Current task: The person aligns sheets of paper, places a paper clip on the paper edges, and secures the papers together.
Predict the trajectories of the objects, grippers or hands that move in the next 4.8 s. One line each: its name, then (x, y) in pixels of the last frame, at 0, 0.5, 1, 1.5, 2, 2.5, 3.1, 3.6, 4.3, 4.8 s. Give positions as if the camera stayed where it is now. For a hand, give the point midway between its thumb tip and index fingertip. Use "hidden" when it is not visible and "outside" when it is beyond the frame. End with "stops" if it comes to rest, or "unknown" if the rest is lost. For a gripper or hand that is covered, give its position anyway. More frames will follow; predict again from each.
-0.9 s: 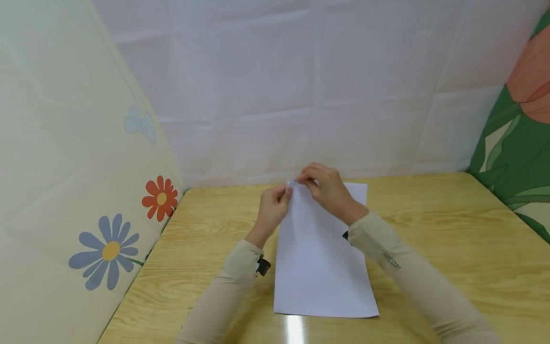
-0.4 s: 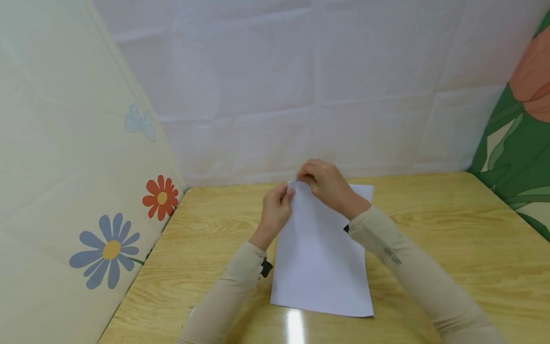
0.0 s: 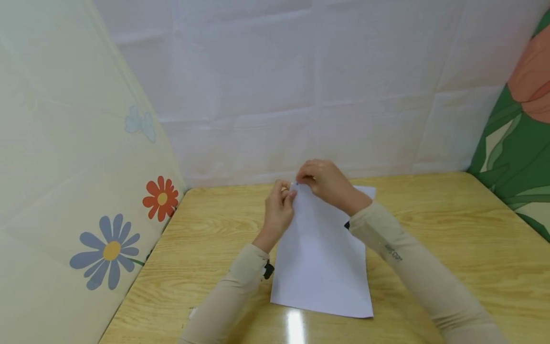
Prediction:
stack of white paper sheets: (323, 247) (326, 247) (327, 246) (327, 246) (323, 244) (324, 237) (326, 231) (326, 216) (324, 210) (327, 217)
small blue paper clip: (296, 183) (292, 182) (292, 181) (291, 182) (286, 183) (279, 179) (278, 173) (286, 155) (284, 156) (288, 166)
left hand: (296, 192) (293, 191) (291, 190) (290, 189) (287, 190) (280, 186) (284, 187) (288, 206) (286, 199) (294, 207)
right hand: (301, 180) (297, 179) (295, 181) (295, 183) (348, 163) (359, 225) (360, 220) (360, 210) (360, 199) (358, 205)

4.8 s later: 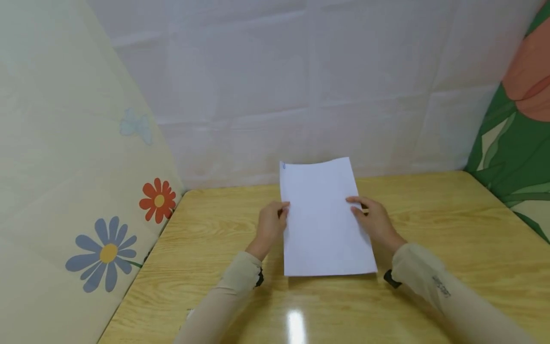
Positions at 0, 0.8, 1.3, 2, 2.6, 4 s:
stack of white paper sheets: (323, 217) (321, 231) (323, 228) (321, 230) (320, 225) (320, 223)
small blue paper clip: (284, 166) (287, 184) (286, 188) (286, 193) (289, 189) (289, 189)
left hand: (290, 208) (297, 226) (300, 229) (298, 243) (297, 235) (297, 232)
right hand: (354, 205) (345, 223) (348, 222) (349, 228) (349, 224) (346, 219)

